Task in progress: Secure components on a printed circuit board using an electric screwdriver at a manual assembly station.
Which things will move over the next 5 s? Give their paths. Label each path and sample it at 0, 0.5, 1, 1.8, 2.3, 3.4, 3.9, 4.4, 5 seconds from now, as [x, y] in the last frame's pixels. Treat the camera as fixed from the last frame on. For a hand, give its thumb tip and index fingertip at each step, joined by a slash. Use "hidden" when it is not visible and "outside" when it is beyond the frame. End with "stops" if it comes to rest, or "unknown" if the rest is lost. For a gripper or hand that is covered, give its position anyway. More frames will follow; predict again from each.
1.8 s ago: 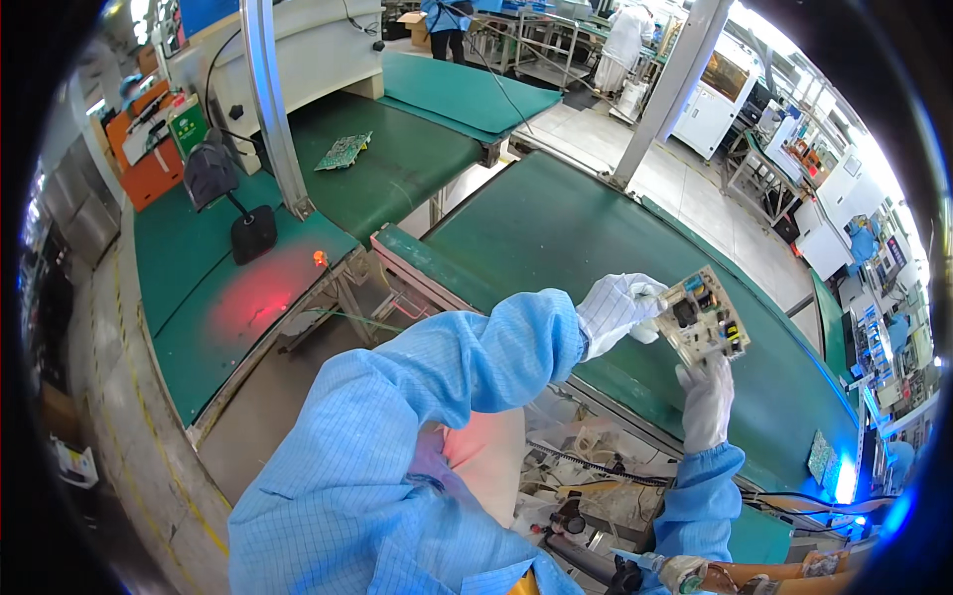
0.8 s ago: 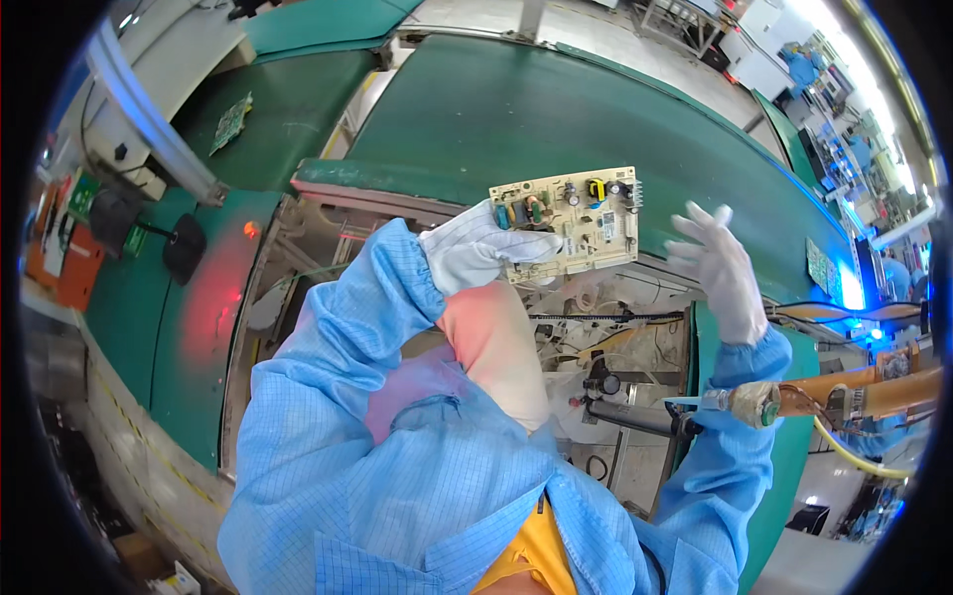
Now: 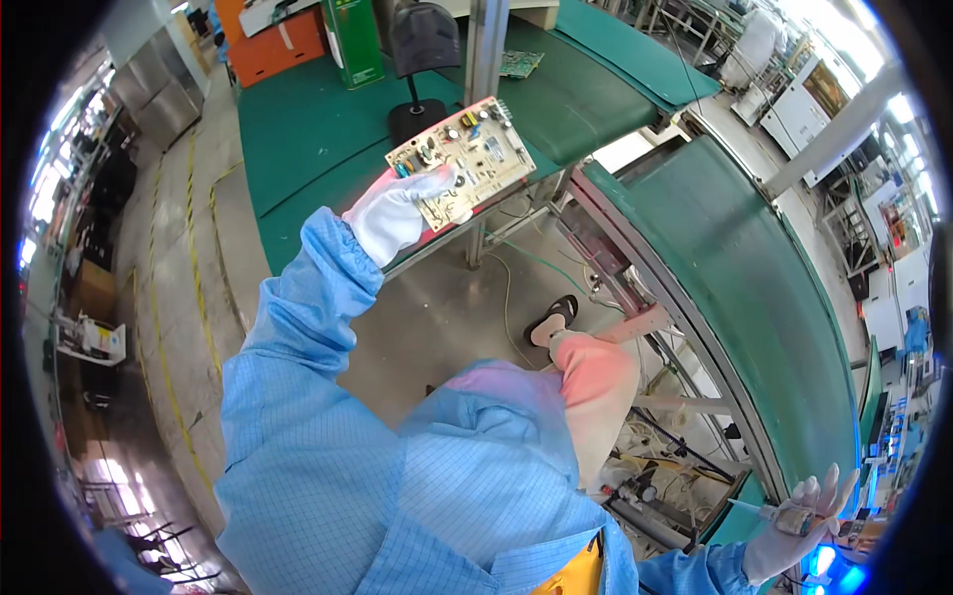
cream circuit board with green underside: [462, 164] [422, 156] [420, 132] [704, 420] [728, 408] [714, 434] [713, 442] [708, 440] [705, 435]
orange dispenser tool with blue nozzle: [797, 519] [799, 502] [806, 487] [814, 456] [819, 442] stops
left hand: [449, 172]/[468, 154] [405, 160]/[428, 163] [402, 126]/[418, 121] [702, 433]/[715, 415] [722, 418]/[734, 407] [699, 451]/[714, 422] [701, 462]/[714, 434] [699, 461]/[708, 431] [706, 448]/[716, 426]
right hand: [835, 519]/[849, 474] [843, 485]/[851, 453] [848, 478]/[852, 438] [857, 441]/[850, 397] [857, 424]/[851, 385] [847, 437]/[848, 389] [845, 445]/[848, 399] [842, 448]/[846, 405] [837, 430]/[849, 398]

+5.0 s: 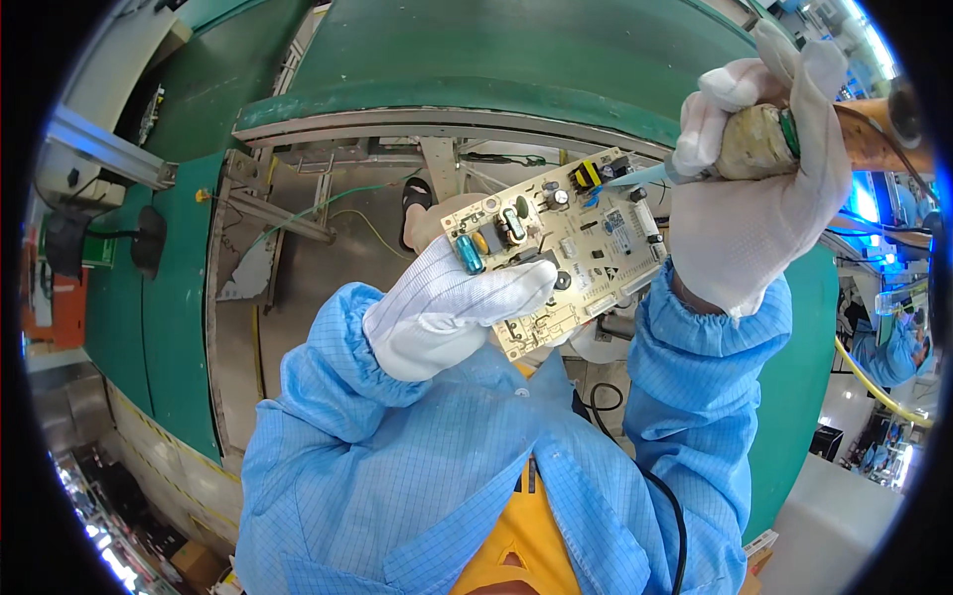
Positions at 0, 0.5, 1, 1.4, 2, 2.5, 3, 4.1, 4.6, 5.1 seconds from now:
cream circuit board with green underside: [555, 253] [557, 259] [548, 257] [549, 259] [529, 237] [528, 235] [505, 219] [181, 104] stops
cream circuit board with green underside: hidden hidden hidden hidden hidden hidden hidden [808, 148] [811, 151] [682, 49]
orange dispenser tool with blue nozzle: [756, 143] [755, 148] [766, 161] [764, 164] [778, 183] [778, 184] [812, 211] [709, 393] stops
left hand: [561, 279]/[574, 222] [557, 286]/[566, 227] [519, 303]/[537, 249] [518, 283]/[528, 241] [521, 266]/[531, 222] [502, 252]/[522, 217] [475, 226]/[492, 193] [256, 58]/[231, 37] [336, 51]/[320, 16] [532, 66]/outside
right hand: [783, 108]/[756, 31] [740, 110]/[748, 40] [772, 125]/[775, 63] [781, 121]/[760, 51] [826, 138]/[759, 63] [853, 170]/[773, 78] [907, 245]/[824, 85] [787, 162]/[797, 161] [795, 155]/[800, 166] [675, 60]/[682, 54]

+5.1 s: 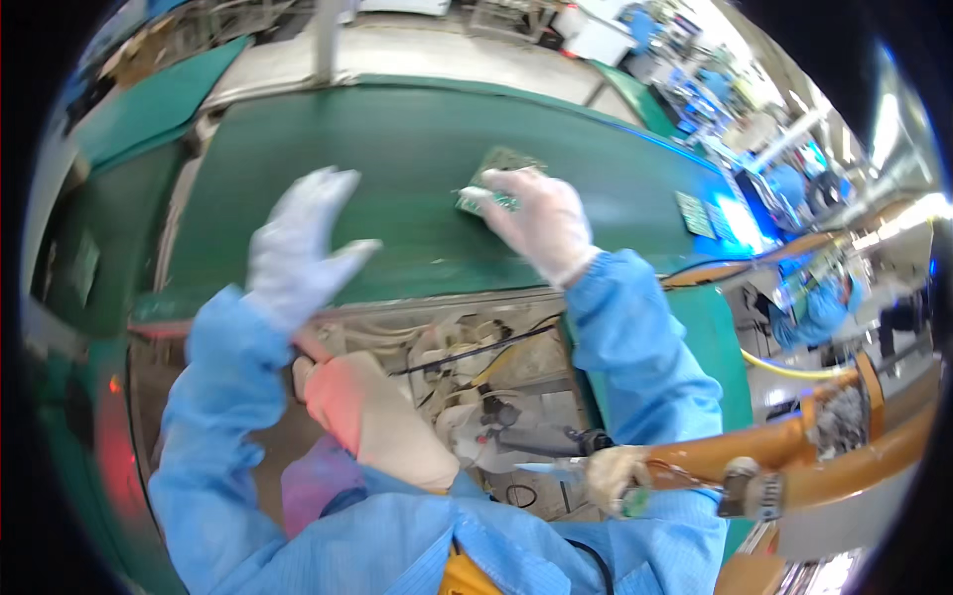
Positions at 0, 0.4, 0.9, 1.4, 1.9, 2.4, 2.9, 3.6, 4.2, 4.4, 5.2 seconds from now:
cream circuit board with green underside: [502, 181] [486, 188] [339, 263] [166, 419] [94, 453] [86, 457] [86, 460] [343, 409] [397, 423] [403, 437] [410, 446]
orange dispenser tool with blue nozzle: [618, 480] [618, 480] [678, 358] [617, 262] [603, 245] [601, 243] [613, 250] [556, 251] [556, 246] [576, 253] [605, 267]
left hand: [359, 248]/[347, 179] [493, 236]/[487, 181] [288, 260]/[327, 231] [125, 422]/[153, 382] unknown
right hand: [495, 198]/[503, 185] [646, 256]/[627, 255] [774, 404]/[696, 284] [671, 291]/[574, 218] [634, 252]/[556, 201] [633, 256]/[559, 203] [655, 261]/[581, 195] [586, 283]/[487, 212] [480, 320]/[444, 232] [467, 341]/[448, 255] [480, 388]/[473, 310]

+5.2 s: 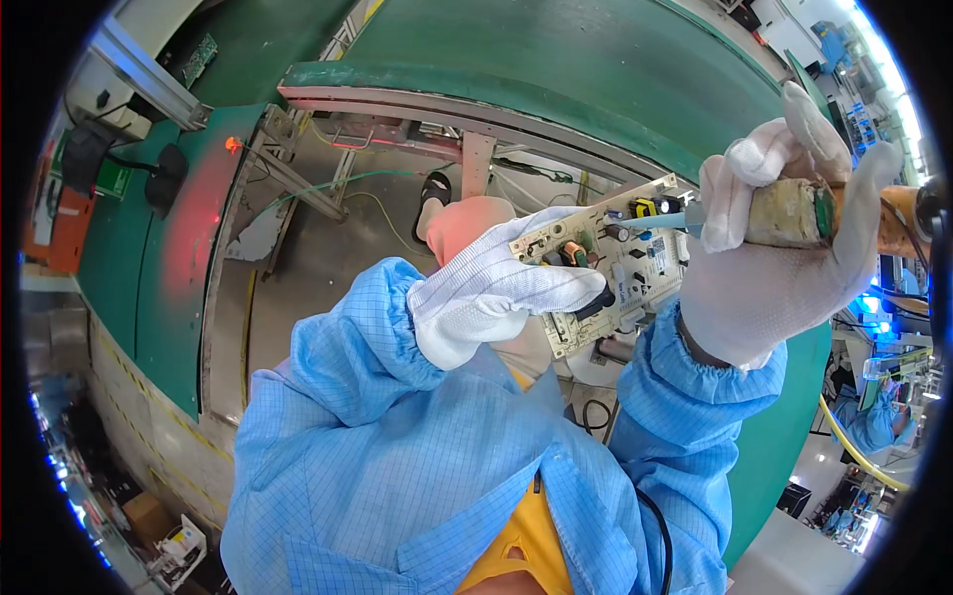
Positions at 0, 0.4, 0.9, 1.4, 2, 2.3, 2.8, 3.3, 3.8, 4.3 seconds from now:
cream circuit board with green underside: [603, 265] [584, 254] [593, 274] [579, 272] [580, 275] [570, 267] [574, 249] [571, 255] [440, 97] [245, 23]
orange dispenser tool with blue nozzle: [788, 214] [788, 197] [769, 197] [788, 207] [780, 214] [790, 216] [790, 236] [798, 239] [829, 284] [761, 373]
left hand: [591, 291]/[605, 236] [544, 296]/[572, 247] [568, 275]/[590, 245] [534, 265]/[560, 238] [531, 283]/[550, 237] [519, 277]/[538, 236] [513, 224]/[545, 197] [500, 214]/[541, 205] [424, 97]/[449, 74] [248, 38]/[240, 31]
right hand: [797, 164]/[817, 96] [769, 146]/[859, 122] [753, 152]/[817, 119] [755, 157]/[816, 106] [747, 170]/[834, 153] [752, 173]/[848, 157] [765, 181]/[836, 149] [793, 177]/[835, 142] [890, 276]/[842, 195] [817, 197]/[800, 180]

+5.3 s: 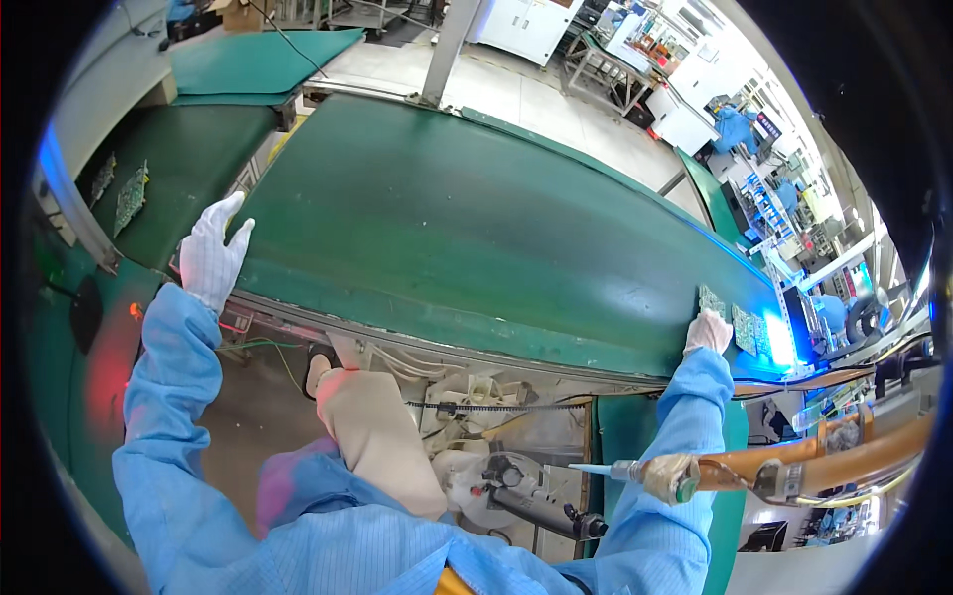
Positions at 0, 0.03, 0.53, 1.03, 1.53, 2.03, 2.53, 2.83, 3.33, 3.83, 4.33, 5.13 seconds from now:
cream circuit board with green underside: [712, 305] [708, 299] [539, 271] [511, 223] [219, 346] [88, 393] [82, 378] [65, 371] [130, 377] [337, 414] [382, 458] [413, 493]
orange dispenser tool with blue nozzle: [670, 477] [670, 477] [670, 477] [670, 477] [698, 394] [687, 321] [693, 311] [688, 307] [651, 319] [620, 311] [638, 315] [666, 337]
left hand: [243, 224]/[235, 198] [243, 225]/[235, 198] [503, 303]/[515, 235] [495, 187]/[514, 196] [210, 333]/[233, 296] [84, 387]/[90, 352] [76, 376]/[84, 352] [56, 370]/[60, 348] [118, 359]/[135, 316] [332, 415]/[360, 343] [379, 463]/[411, 396] [415, 515]/[432, 435]
right hand: [699, 314]/[701, 312] [696, 309]/[699, 307] [544, 240]/[561, 239] [745, 415]/[689, 384] [730, 498]/[708, 390] [704, 418]/[653, 330] [696, 399]/[649, 330] [694, 391]/[647, 321] [690, 395]/[622, 333] [650, 406]/[561, 333] [647, 384]/[543, 308] [636, 432]/[537, 345]

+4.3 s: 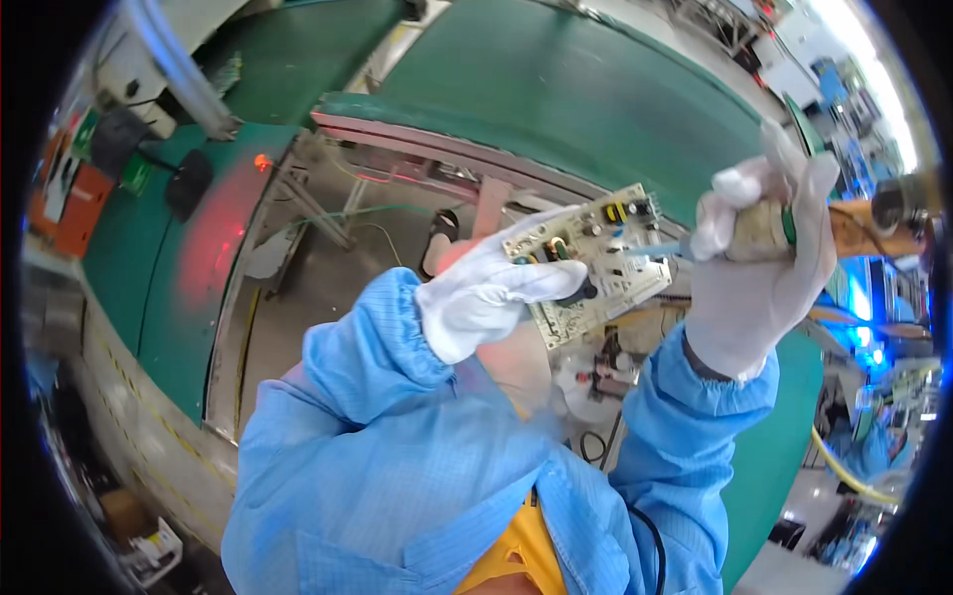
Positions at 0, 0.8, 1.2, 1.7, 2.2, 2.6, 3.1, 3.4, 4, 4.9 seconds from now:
cream circuit board with green underside: [588, 265] [607, 309] [601, 306] [594, 308] [590, 315] [580, 306] [581, 312] [573, 297] [571, 291] [552, 271]
orange dispenser tool with blue nozzle: [759, 232] [758, 257] [765, 260] [768, 242] [773, 249] [776, 254] [775, 257] [779, 263] [773, 268] [796, 278]
left hand: [583, 270]/[601, 225] [608, 331]/[613, 268] [600, 322]/[605, 263] [568, 331]/[588, 286] [572, 309]/[580, 281] [552, 332]/[567, 276] [555, 326]/[560, 268] [505, 320]/[551, 270] [520, 322]/[550, 262] [521, 304]/[532, 256]
right hand: [824, 185]/[758, 125] [823, 214]/[756, 148] [840, 211]/[754, 137] [834, 229]/[765, 152] [828, 235]/[775, 161] [813, 219]/[771, 155] [766, 232]/[782, 177] [753, 231]/[794, 185] [782, 256]/[805, 195] [856, 280]/[808, 201]

